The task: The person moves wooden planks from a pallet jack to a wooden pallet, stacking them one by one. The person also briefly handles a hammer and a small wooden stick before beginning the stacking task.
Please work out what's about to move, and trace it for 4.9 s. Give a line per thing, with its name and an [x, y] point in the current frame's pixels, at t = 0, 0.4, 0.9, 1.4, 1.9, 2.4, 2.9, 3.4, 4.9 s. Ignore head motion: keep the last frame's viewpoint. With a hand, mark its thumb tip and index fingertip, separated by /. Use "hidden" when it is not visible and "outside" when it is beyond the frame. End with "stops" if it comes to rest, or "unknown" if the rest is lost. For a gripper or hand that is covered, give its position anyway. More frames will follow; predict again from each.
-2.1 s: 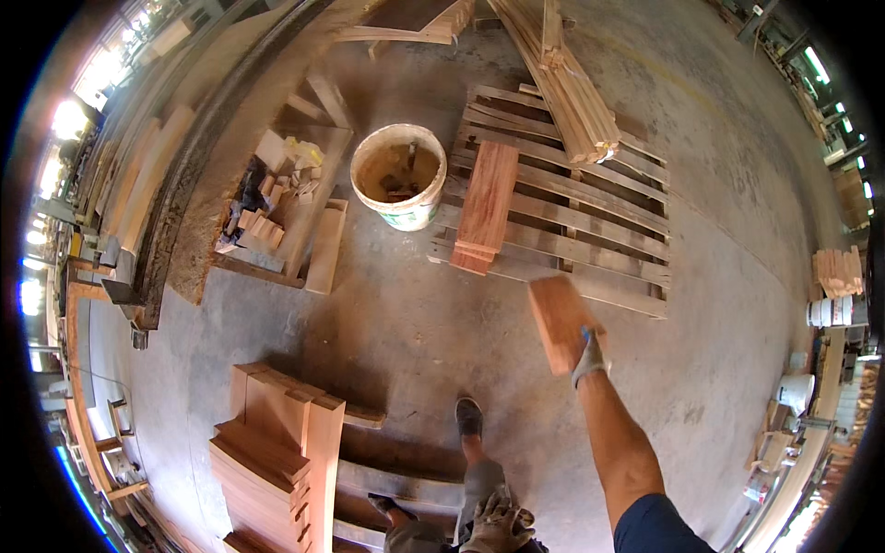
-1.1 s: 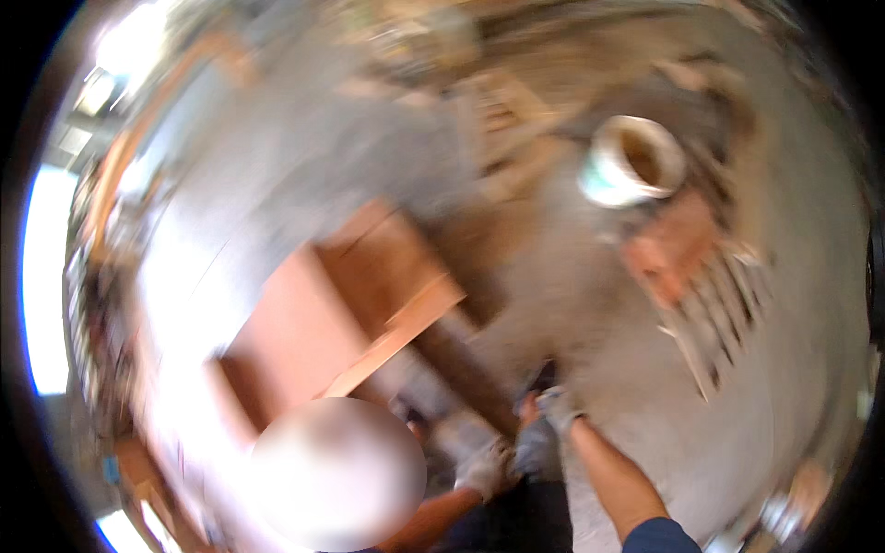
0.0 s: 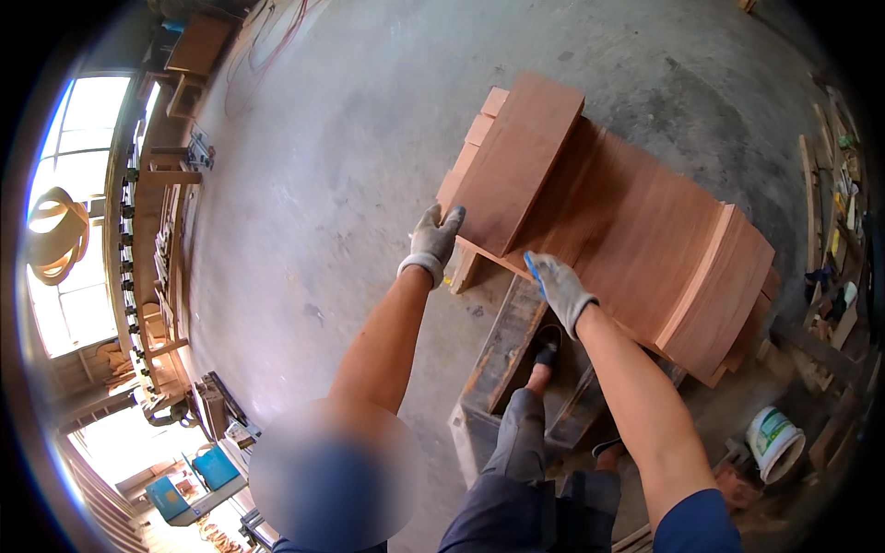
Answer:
smooth reddish wooden plank: [517, 162] [531, 165] [549, 258] [586, 426] [630, 507] [649, 510] [710, 511] stops
left hand: [458, 209]/[445, 209] [491, 222]/[474, 228] [541, 313]/[538, 303] [567, 470]/[569, 460] [616, 516]/[605, 509] [618, 512]/[616, 501] [578, 468]/[583, 460] [595, 485]/[588, 473] [607, 413]/[592, 412]
right hand: [533, 256]/[532, 264] [519, 234]/[525, 249] [567, 336]/[571, 328] [598, 482]/[588, 471] [602, 534]/[592, 520] [641, 528]/[638, 518] [673, 524]/[666, 520] [619, 507]/[612, 502] [635, 514]/[628, 512]

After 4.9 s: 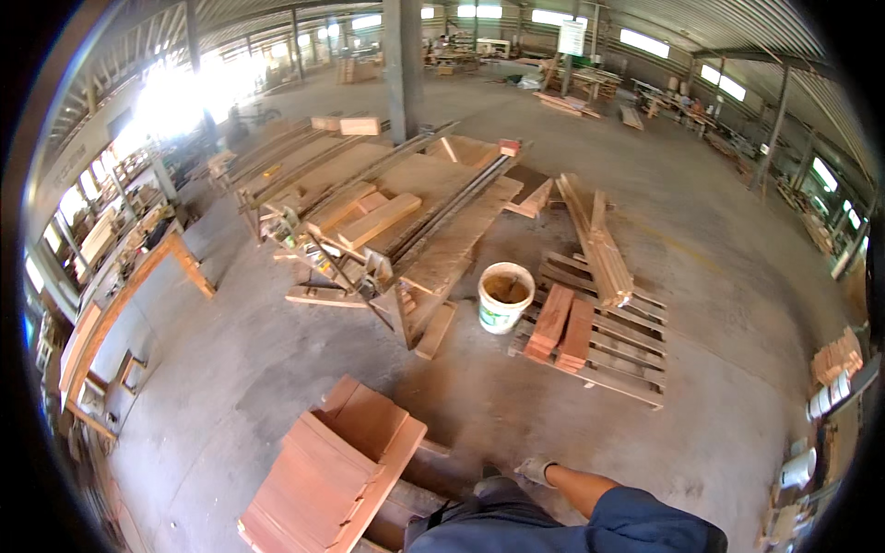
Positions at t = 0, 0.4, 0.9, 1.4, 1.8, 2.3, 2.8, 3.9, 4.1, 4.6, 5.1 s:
left hand: [408, 525]/[406, 534] [401, 544]/[401, 552] [400, 546]/outside [396, 549]/outside [396, 546]/outside [397, 545]/outside [397, 545]/outside [397, 545]/[397, 552] [397, 545]/[397, 552] [399, 545]/[399, 552] outside
right hand: [514, 472]/[520, 475] [509, 483]/[516, 486] [494, 477]/[504, 477] [492, 476]/[502, 477] [495, 477]/[503, 478] [499, 480]/[505, 479] [498, 483]/[506, 481] [499, 482]/[504, 482] [499, 482]/[504, 483] [499, 481]/[507, 482] [506, 483]/[512, 480]

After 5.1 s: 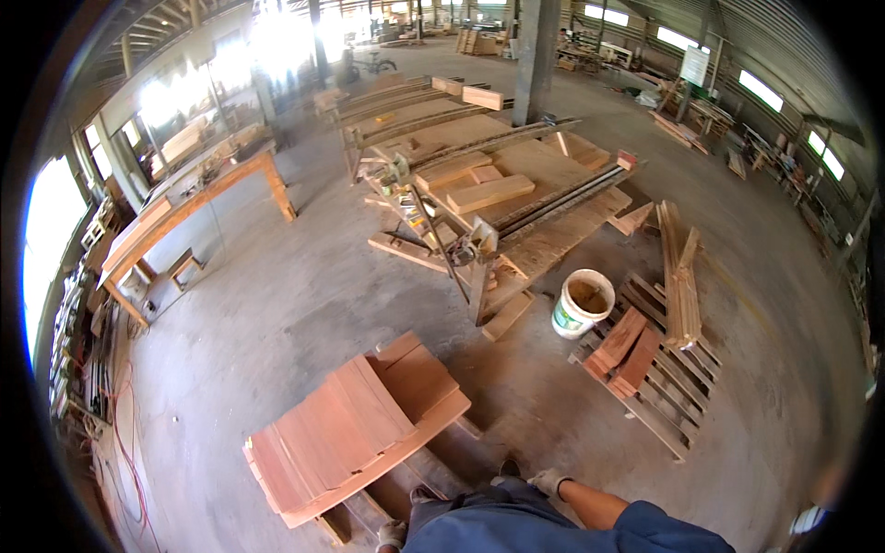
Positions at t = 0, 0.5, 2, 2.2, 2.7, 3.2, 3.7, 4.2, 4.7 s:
left hand: [402, 523]/[397, 524] [421, 545]/[413, 543] [393, 443]/[375, 440] [402, 451]/[389, 450] [356, 465]/[367, 464] [363, 467]/[376, 469] [324, 513]/[337, 521] [285, 512]/[304, 515] [282, 510]/[298, 518]
right hand: [526, 482]/[532, 482] [537, 479]/[540, 483] [408, 429]/[419, 408] [414, 427]/[427, 405] [416, 428]/[426, 401] [389, 459]/[390, 446] [366, 467]/[357, 445] unknown

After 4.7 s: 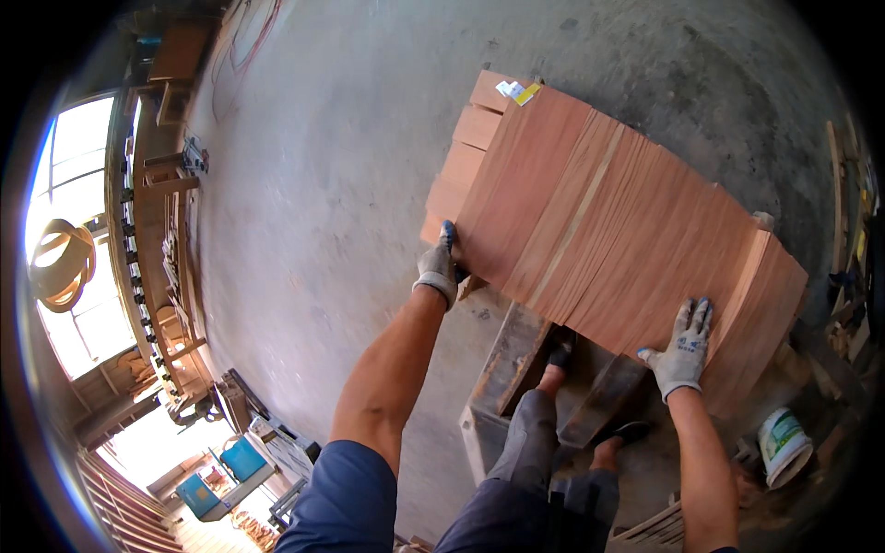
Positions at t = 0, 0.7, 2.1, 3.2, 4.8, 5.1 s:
reddish wooden plank with yellow and white tag: [521, 182] [510, 161] [595, 513] [661, 545] [723, 515] [725, 506]
left hand: [446, 222]/[451, 241] [447, 204]/[454, 203] [527, 534]/[522, 524] outside/[654, 531] [604, 544]/[595, 539] [582, 530]/[572, 524]
right hand: [647, 350]/[695, 299] [648, 352]/[693, 298] [576, 515]/[553, 503] outside/[640, 543] [718, 532]/[718, 519] [691, 520]/[685, 520]

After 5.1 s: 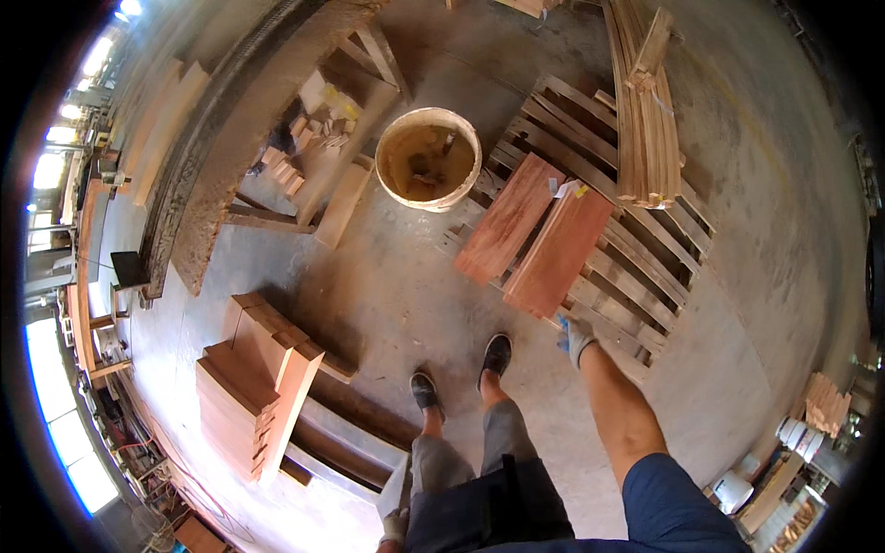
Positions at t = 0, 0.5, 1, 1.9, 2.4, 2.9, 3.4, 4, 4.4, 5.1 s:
left hand: [407, 508]/[407, 509] [407, 494]/[408, 487] [401, 510]/[408, 505] [397, 511]/[406, 503] [344, 514]/[354, 514] [281, 493]/[289, 490] [259, 467]/[272, 455] [260, 468]/[269, 459] [264, 465]/[274, 457] [246, 465]/[244, 476]
right hand: [559, 312]/[559, 322] [525, 404]/[525, 404] [448, 415]/[452, 415] [350, 391]/[352, 392] [323, 435]/[328, 436] [254, 437]/[236, 409] [260, 429]/[236, 403] stops

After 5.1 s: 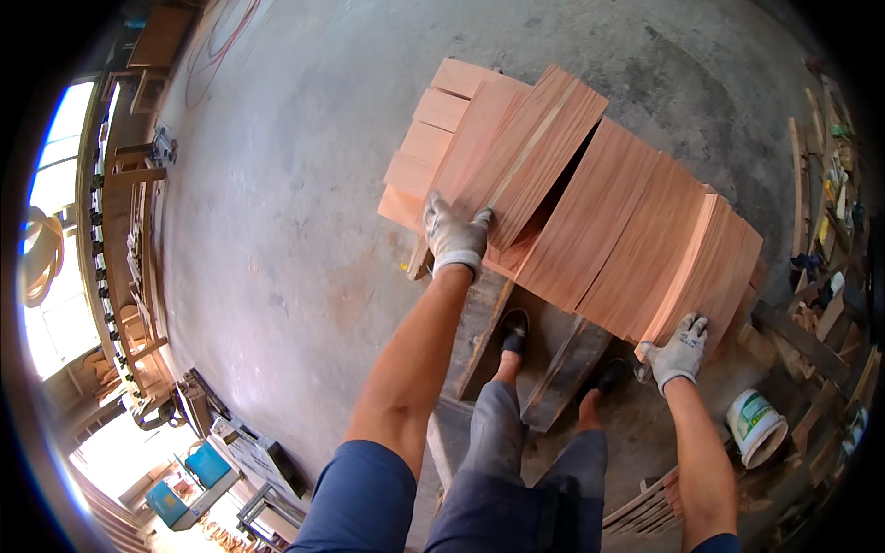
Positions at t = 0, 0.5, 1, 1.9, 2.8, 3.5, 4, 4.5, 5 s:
wooden plank with pale stripe: [534, 155] [539, 155] [539, 172] [469, 346] [635, 503] [705, 490] [717, 481] stops
left hand: [482, 210]/[432, 190] [503, 213]/[474, 197] [492, 233]/[465, 217] [454, 400]/[462, 391] [621, 509]/[607, 501] [655, 499]/[653, 490] [571, 473]/[564, 464] [542, 436]/[545, 422] [488, 357]/[488, 366]
right hand: [649, 348]/[697, 313] [506, 250]/[527, 245] [494, 247]/[503, 263] [484, 409]/[490, 399] [612, 533]/[606, 516] [694, 515]/[693, 499] [618, 482]/[616, 475] [629, 463]/[630, 457] [656, 359]/[693, 331]

